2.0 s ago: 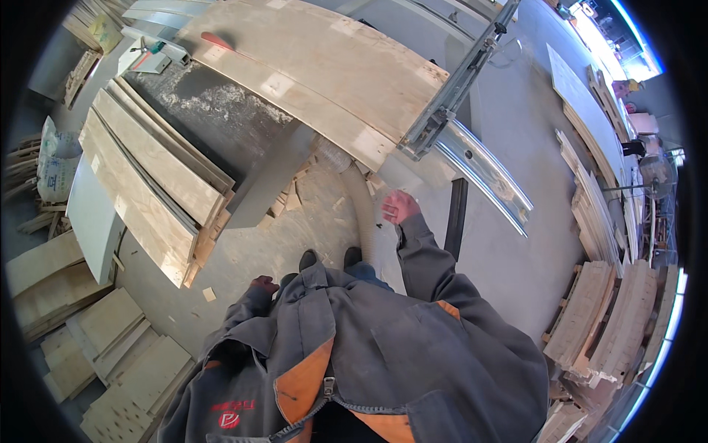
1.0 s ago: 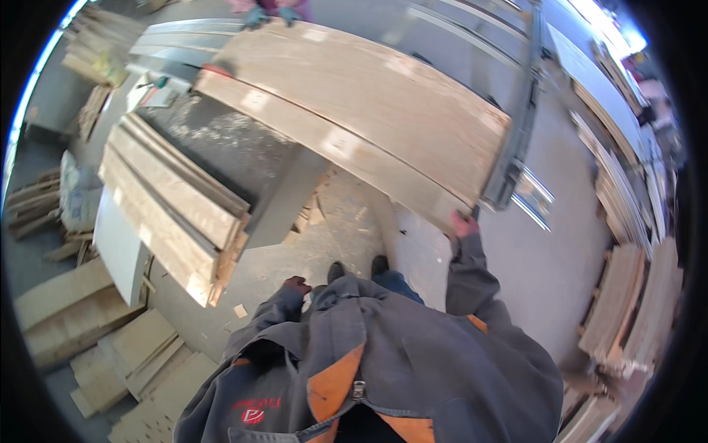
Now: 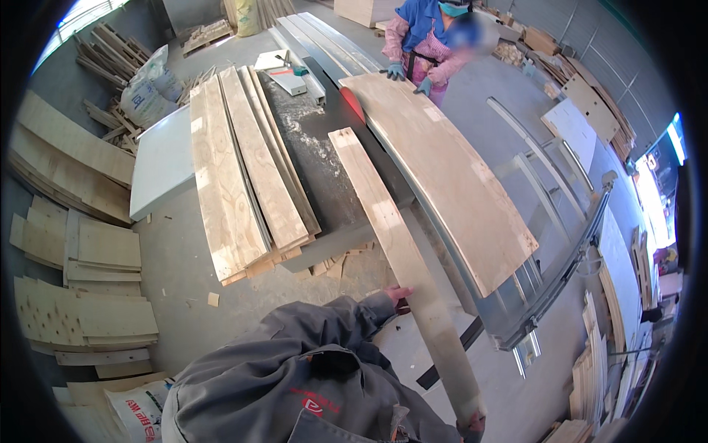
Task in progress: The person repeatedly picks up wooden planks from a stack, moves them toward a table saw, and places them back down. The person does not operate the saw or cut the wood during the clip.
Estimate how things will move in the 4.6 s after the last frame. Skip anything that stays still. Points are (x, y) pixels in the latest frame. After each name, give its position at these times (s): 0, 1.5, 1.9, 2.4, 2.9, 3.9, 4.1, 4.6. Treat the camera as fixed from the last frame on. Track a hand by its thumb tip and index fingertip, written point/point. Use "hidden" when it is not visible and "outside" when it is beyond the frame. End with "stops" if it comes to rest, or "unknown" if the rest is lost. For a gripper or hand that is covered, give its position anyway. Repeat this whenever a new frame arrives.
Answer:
narrow plywood plank with white patches: (396, 238) (210, 178) (210, 186) (207, 190) (211, 188) (206, 175) stops
left hand: (412, 288)/(414, 288) (211, 243)/(223, 241) (213, 251)/(220, 250) (210, 258)/(212, 258) (209, 255)/(210, 256) (312, 303)/(314, 291) (318, 313)/(321, 300) (314, 320)/(316, 306)
right hand: (476, 407)/(476, 401) (233, 251)/(232, 248) (302, 275)/(300, 270) (349, 311)/(349, 310) (361, 315)/(361, 313) (392, 345)/(393, 351) stops

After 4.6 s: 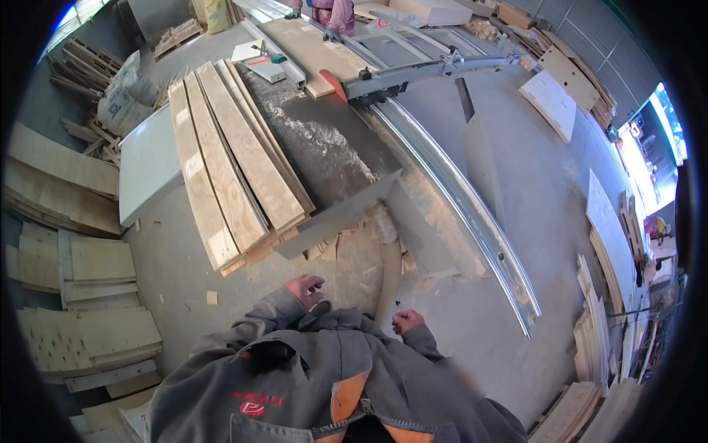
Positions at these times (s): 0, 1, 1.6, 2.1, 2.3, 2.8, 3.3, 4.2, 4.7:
narrow plain plywood plank: hidden (404, 149) (404, 149) (404, 149) (404, 149) (414, 163) (414, 178) (329, 167) (246, 130)
left hand: (321, 297)/(321, 283) (322, 304)/(324, 291) (327, 305)/(329, 291) (328, 307)/(328, 294) (331, 308)/(331, 294) (341, 306)/(342, 292) (342, 299)/(344, 286) (367, 229)/(371, 226) (220, 186)/(224, 177)
right hand: (395, 317)/(396, 318) (400, 312)/(399, 313) (418, 291)/(418, 293) (432, 256)/(425, 260) (435, 244)/(426, 247) (451, 259)/(448, 257) (483, 306)/(479, 302) (460, 342)/(460, 330) (322, 224)/(321, 215)

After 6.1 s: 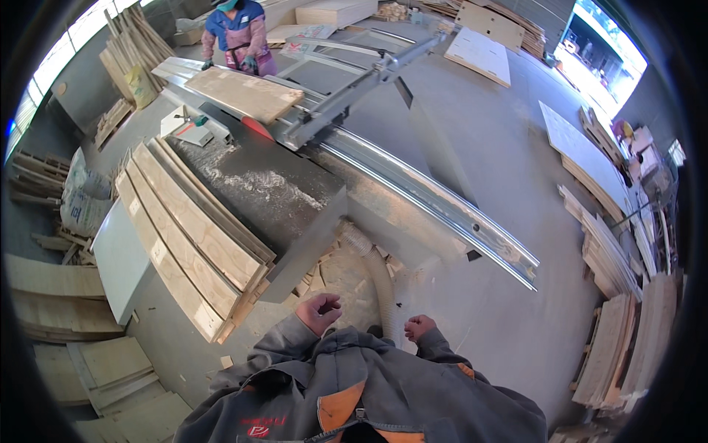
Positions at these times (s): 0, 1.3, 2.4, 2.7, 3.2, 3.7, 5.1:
left hand: (337, 312)/(336, 299) (296, 345)/(290, 340) (298, 351)/(292, 348) stops
right hand: (406, 326)/(408, 321) (404, 320)/(406, 318) (406, 324)/(409, 323) (407, 325)/(409, 324) (407, 327)/(410, 325) (406, 329)/(409, 326) (408, 307)/(410, 310)

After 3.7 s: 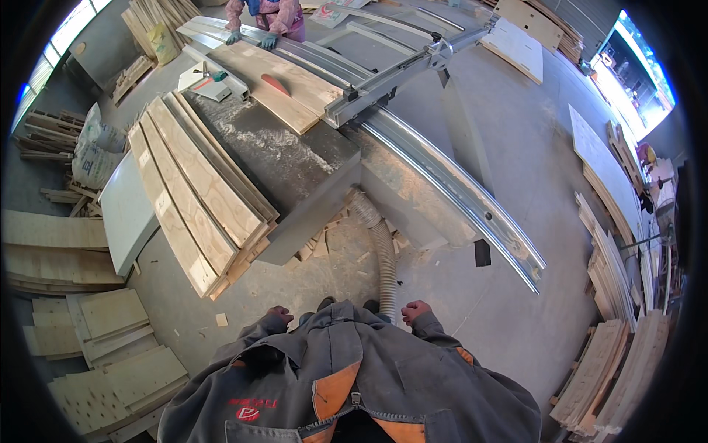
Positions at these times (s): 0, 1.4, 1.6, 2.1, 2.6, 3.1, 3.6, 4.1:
narrow plain plywood plank: (265, 95) (265, 95) (265, 95) (349, 155) (371, 170) (400, 191) (329, 204) (260, 193)
left hand: (293, 317)/(287, 313) (291, 319)/(286, 315) (289, 320)/(284, 316) (288, 328)/(283, 324) (295, 320)/(290, 315) (307, 317)/(301, 311) (379, 269)/(379, 265) (337, 247)/(350, 237)
right hand: (403, 310)/(406, 307) (408, 288)/(409, 291) (414, 259)/(411, 267) (427, 225)/(423, 230) (453, 253)/(451, 255) (501, 305)/(496, 304) (481, 314)/(476, 306) (450, 301)/(443, 290)

